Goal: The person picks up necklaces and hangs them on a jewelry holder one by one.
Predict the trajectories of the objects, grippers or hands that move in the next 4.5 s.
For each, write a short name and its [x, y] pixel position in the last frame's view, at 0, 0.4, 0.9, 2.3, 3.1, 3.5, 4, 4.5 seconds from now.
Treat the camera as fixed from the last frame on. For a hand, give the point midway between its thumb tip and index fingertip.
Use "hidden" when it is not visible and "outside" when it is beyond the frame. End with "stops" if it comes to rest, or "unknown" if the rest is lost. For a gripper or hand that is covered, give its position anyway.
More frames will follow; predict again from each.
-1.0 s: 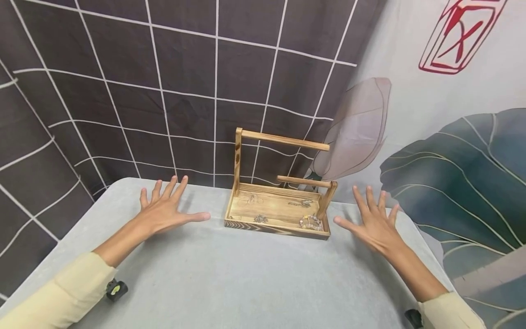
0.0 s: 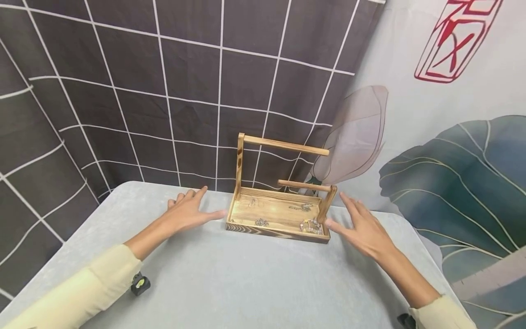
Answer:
pastel beaded necklace: [311, 227] [311, 227] [311, 227] hidden [304, 220] [309, 216] [314, 214] [320, 207]
left hand: [218, 199] [223, 202] [231, 204] [238, 210] stops
right hand: [338, 206] [332, 214] [318, 222] [307, 231] [306, 218] [310, 205] [312, 202] [319, 186]

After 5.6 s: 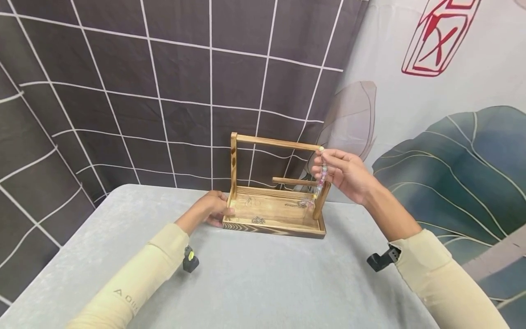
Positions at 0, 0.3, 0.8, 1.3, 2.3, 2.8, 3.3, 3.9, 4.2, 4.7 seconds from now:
pastel beaded necklace: [321, 181] [323, 175] [330, 161] [335, 144] [329, 146] [317, 156] [306, 160] [290, 163] [284, 164] [270, 167]
right hand: [323, 155] [326, 144] [336, 124] [343, 100] [337, 104] [323, 119] [312, 127] [293, 131] [285, 132] [271, 134]

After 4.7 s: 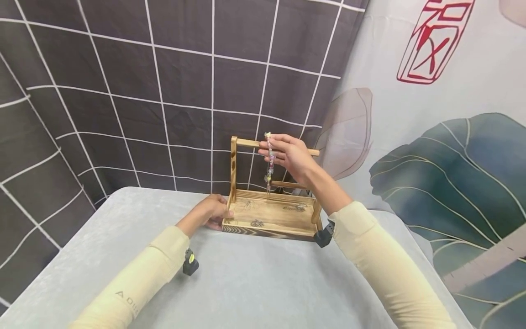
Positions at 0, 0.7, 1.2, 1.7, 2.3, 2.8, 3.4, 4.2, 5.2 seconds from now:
pastel beaded necklace: [270, 170] [248, 171] [239, 171] [247, 178] stops
right hand: [271, 138] [249, 142] [248, 148] [251, 156] [250, 177] [254, 198] [260, 209] [285, 218] [284, 211]

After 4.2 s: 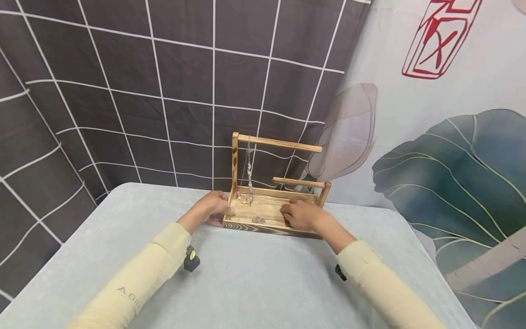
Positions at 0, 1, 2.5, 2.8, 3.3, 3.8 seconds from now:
right hand: [286, 216] [286, 209] [284, 208] [284, 206] [282, 202] [283, 211]

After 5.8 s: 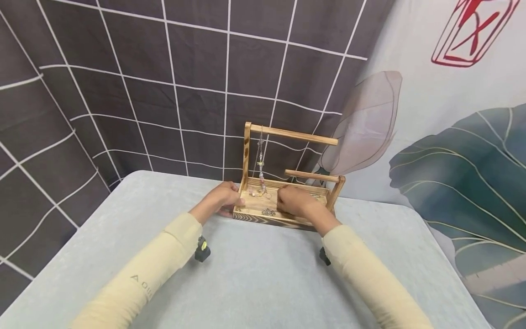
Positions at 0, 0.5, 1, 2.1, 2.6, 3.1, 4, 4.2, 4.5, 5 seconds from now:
thin silver chain necklace: hidden hidden hidden hidden [289, 194] [295, 186] [302, 173] [303, 170] [306, 163] [316, 151]
right hand: [282, 206] [283, 208] [285, 204] [287, 194] [289, 196] [293, 171] [300, 147] [301, 142] [305, 134] [320, 118]

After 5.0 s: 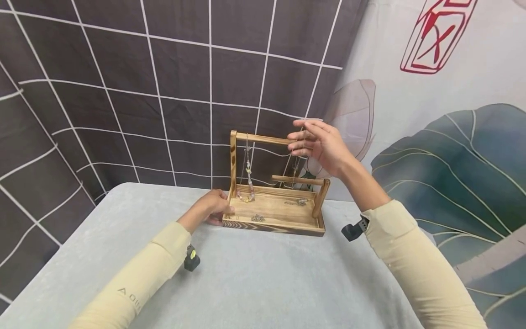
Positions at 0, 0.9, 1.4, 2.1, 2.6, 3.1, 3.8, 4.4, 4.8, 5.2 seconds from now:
thin silver chain necklace: [299, 155] [322, 146] [322, 152] [310, 159] [297, 162] [286, 163] [268, 165] [261, 166] stops
right hand: [302, 123] [325, 111] [326, 120] [310, 129] [299, 134] [287, 138] [270, 143] [258, 148] [262, 155] [268, 161]

